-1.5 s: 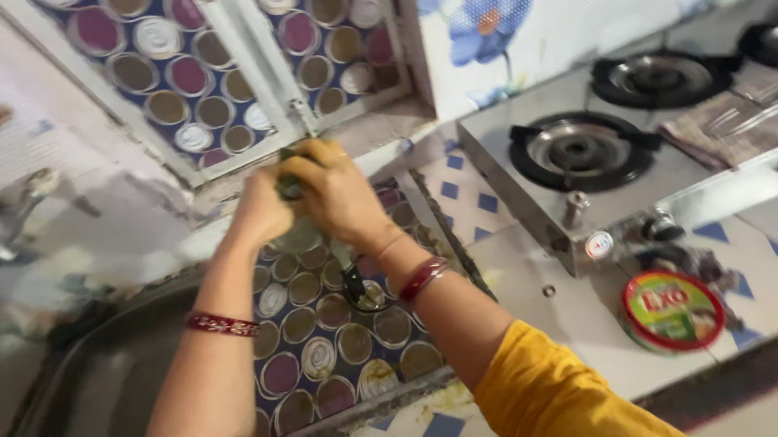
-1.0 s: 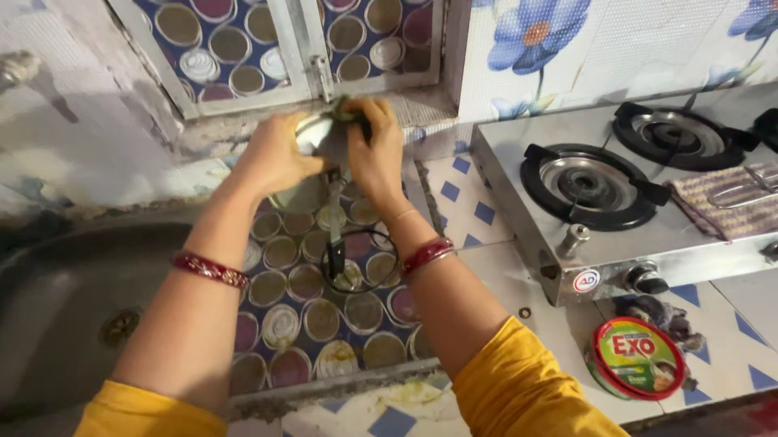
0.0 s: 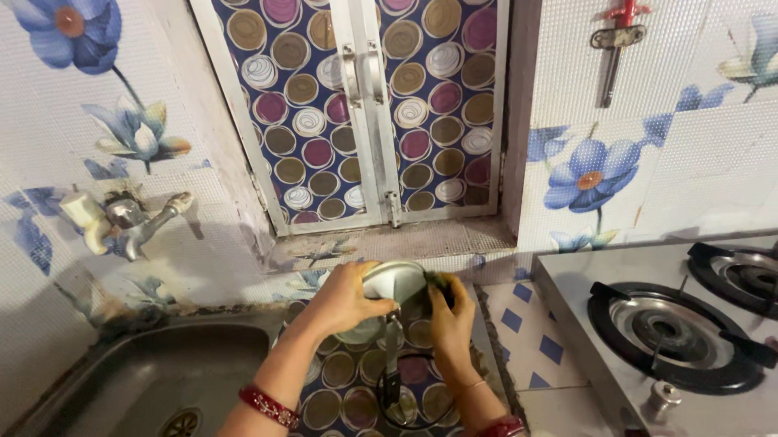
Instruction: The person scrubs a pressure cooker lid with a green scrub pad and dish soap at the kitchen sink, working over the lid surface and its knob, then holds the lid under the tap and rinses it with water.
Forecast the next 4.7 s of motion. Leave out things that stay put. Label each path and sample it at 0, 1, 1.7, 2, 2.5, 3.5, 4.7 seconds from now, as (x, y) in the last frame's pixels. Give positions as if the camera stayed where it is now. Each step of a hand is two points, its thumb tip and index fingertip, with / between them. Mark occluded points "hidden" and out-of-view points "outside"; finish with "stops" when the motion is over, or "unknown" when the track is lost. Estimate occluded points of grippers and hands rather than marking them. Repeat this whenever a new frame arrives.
metal pressure cooker lid: (389, 297) (392, 302) (387, 300) (386, 304) (382, 305) (374, 302) (372, 303)
green scrub pad: (438, 286) (420, 311) (425, 291) (431, 297) (418, 292) (365, 341) (391, 307)
left hand: (391, 308)/(386, 283) (391, 265)/(380, 282) (384, 264)/(382, 267) (384, 269)/(381, 280) (381, 269)/(373, 288) (364, 267)/(379, 276) (365, 268)/(382, 276)
right hand: (431, 282)/(427, 274) (411, 310)/(417, 305) (423, 295)/(428, 285) (425, 297)/(431, 291) (412, 293)/(420, 292) (367, 357)/(365, 333) (398, 329)/(389, 314)

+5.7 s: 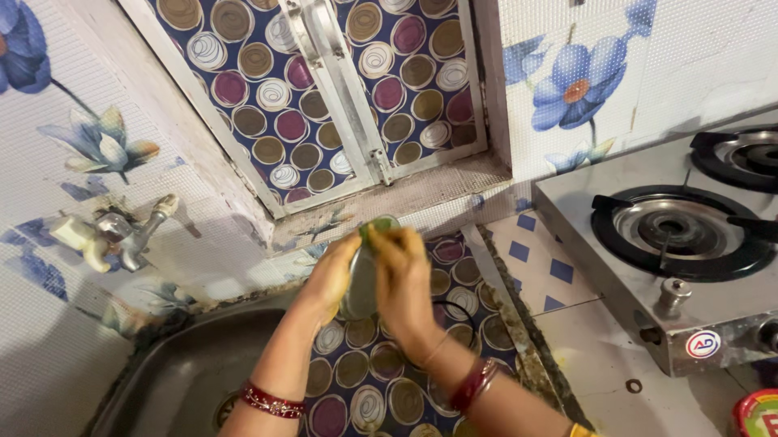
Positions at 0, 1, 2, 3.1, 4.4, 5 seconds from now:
metal pressure cooker lid: (363, 269) (379, 269) (381, 278) (375, 282) (383, 268) (381, 276)
green scrub pad: (378, 229) (429, 235) (391, 246) (384, 253) (364, 299) (373, 261)
left hand: (354, 233)/(374, 227) (354, 237)/(365, 231) (377, 251)/(381, 215) (371, 247)/(382, 216) (366, 245)/(381, 220) (363, 246)/(388, 226)
right hand: (382, 253)/(370, 223) (432, 240)/(428, 223) (389, 261)/(390, 245) (376, 278)/(370, 261) (377, 317)/(368, 299) (377, 277)/(374, 267)

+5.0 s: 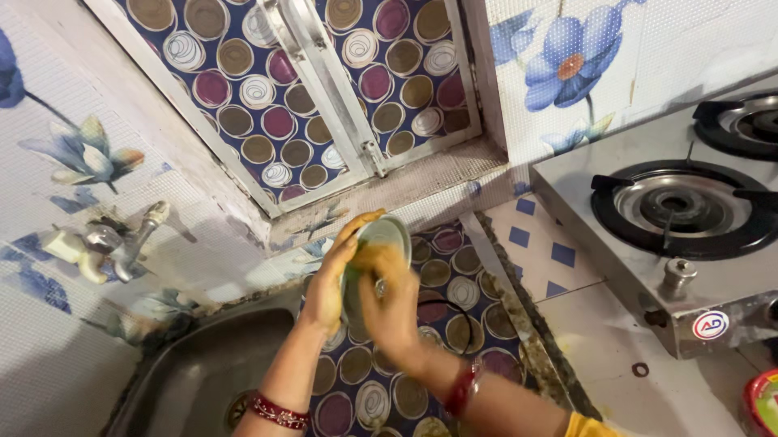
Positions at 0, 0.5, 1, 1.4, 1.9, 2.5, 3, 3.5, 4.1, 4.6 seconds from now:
metal pressure cooker lid: (371, 269) (367, 272) (375, 268) (379, 261) (369, 269) (380, 284) (377, 268) (375, 278) (356, 265) (340, 275)
green scrub pad: (362, 255) (366, 255) (389, 269) (365, 304) (362, 253) (401, 285) (403, 242) (386, 244) (361, 224) (342, 232)
left hand: (350, 241)/(375, 218) (352, 239)/(377, 216) (363, 245)/(387, 216) (358, 244)/(383, 216) (351, 244)/(375, 217) (378, 249)/(372, 212) (368, 260)/(366, 240) (384, 289)/(377, 277) (371, 274)/(368, 265) (350, 275)/(346, 264)
right hand: (367, 271)/(363, 261) (378, 266)/(367, 254) (397, 281)/(387, 268) (373, 321)/(367, 306) (376, 274)/(359, 260) (400, 286)/(397, 275) (408, 254)/(398, 226) (391, 226)/(391, 235) (361, 207)/(374, 229) (341, 226)/(347, 231)

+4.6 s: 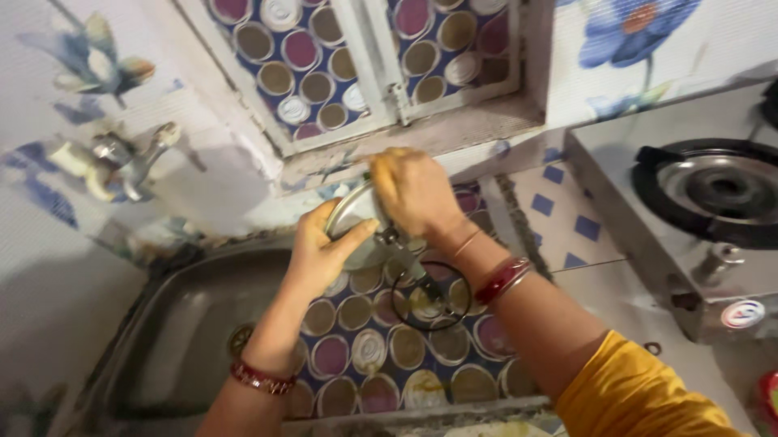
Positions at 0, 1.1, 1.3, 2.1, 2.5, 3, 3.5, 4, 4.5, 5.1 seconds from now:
metal pressure cooker lid: (362, 225) (340, 217) (344, 214) (372, 211) (370, 213) (379, 216) (385, 221) (399, 221) (399, 231) (388, 224)
green scrub pad: (372, 177) (477, 276) (466, 281) (468, 202) (386, 172) (396, 180) (399, 184) (417, 184) (432, 173) (423, 220)
left hand: (373, 226)/(369, 214) (335, 218)/(326, 210) (336, 216)/(329, 207) (366, 217)/(361, 207) (389, 225)/(373, 205) (391, 231)/(378, 205) (397, 232)/(391, 202) (409, 234)/(403, 200) (396, 183)/(405, 181) (384, 171)/(403, 180)
right hand: (372, 170)/(376, 177) (467, 283)/(479, 271) (459, 287)/(476, 262) (452, 204)/(458, 184) (389, 174)/(388, 172) (405, 193)/(402, 179) (414, 189)/(401, 184) (429, 184)/(418, 179) (441, 182)/(430, 161) (413, 211)/(413, 194)

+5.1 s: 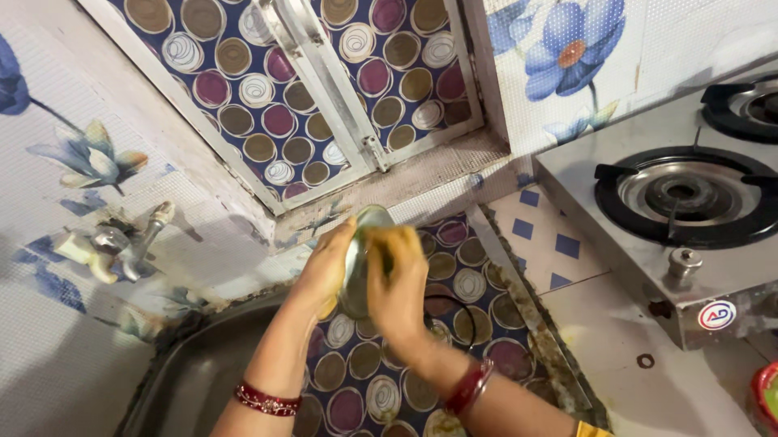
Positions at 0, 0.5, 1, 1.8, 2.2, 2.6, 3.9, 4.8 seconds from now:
metal pressure cooker lid: (362, 262) (366, 262) (366, 263) (364, 260) (362, 258) (363, 258) (383, 247) (383, 250)
green scrub pad: (383, 255) (364, 292) (373, 295) (384, 287) (385, 278) (385, 278) (418, 241) (415, 247)
left hand: (351, 217)/(372, 222) (351, 222)/(373, 226) (351, 224)/(375, 226) (350, 233)/(355, 225) (350, 231)/(363, 229) (353, 230)/(367, 227) (379, 221)/(383, 228) (376, 214)/(376, 203)
right hand: (374, 249)/(371, 235) (364, 305)/(357, 294) (379, 310)/(375, 299) (374, 278)/(372, 270) (373, 273)/(374, 268) (374, 273)/(375, 266) (405, 240)/(408, 228) (403, 268)/(396, 249)

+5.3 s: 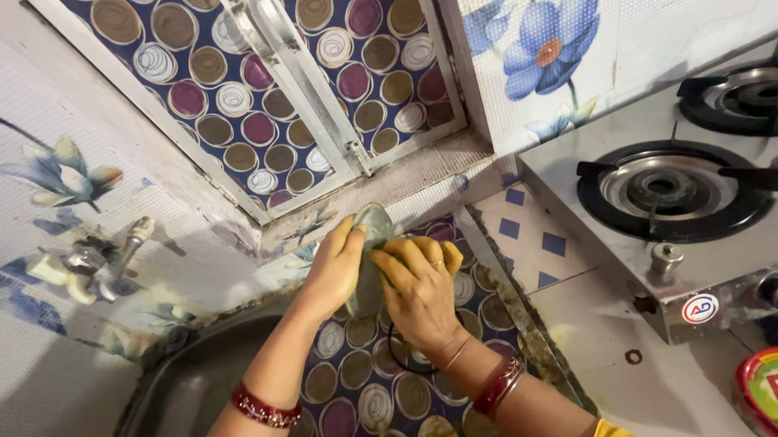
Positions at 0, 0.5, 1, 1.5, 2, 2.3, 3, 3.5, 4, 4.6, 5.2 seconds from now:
metal pressure cooker lid: (368, 259) (368, 261) (373, 261) (374, 258) (364, 277) (360, 269) (369, 274) (367, 269) (362, 269) (363, 269) (368, 263)
green scrub pad: (384, 251) (395, 251) (425, 226) (402, 218) (395, 285) (377, 299) (365, 270) (352, 309) (384, 263) (364, 261) (347, 276)
left hand: (359, 228)/(367, 221) (359, 228)/(367, 222) (363, 242)/(369, 247) (386, 269)/(381, 250) (346, 234)/(340, 215) (352, 237)/(362, 227) (365, 246)/(376, 211) (359, 233)/(377, 215) (357, 232)/(378, 230) (356, 230)/(375, 214) (355, 232)/(374, 214)
right hand: (386, 276)/(377, 255) (388, 278)/(377, 258) (409, 224)/(406, 207) (418, 210)/(395, 209) (410, 271)/(389, 255) (361, 305)/(359, 289) (376, 280)/(375, 262) (370, 317)/(361, 302) (388, 270)/(376, 256) (351, 268)/(354, 258) (355, 307)/(346, 294)

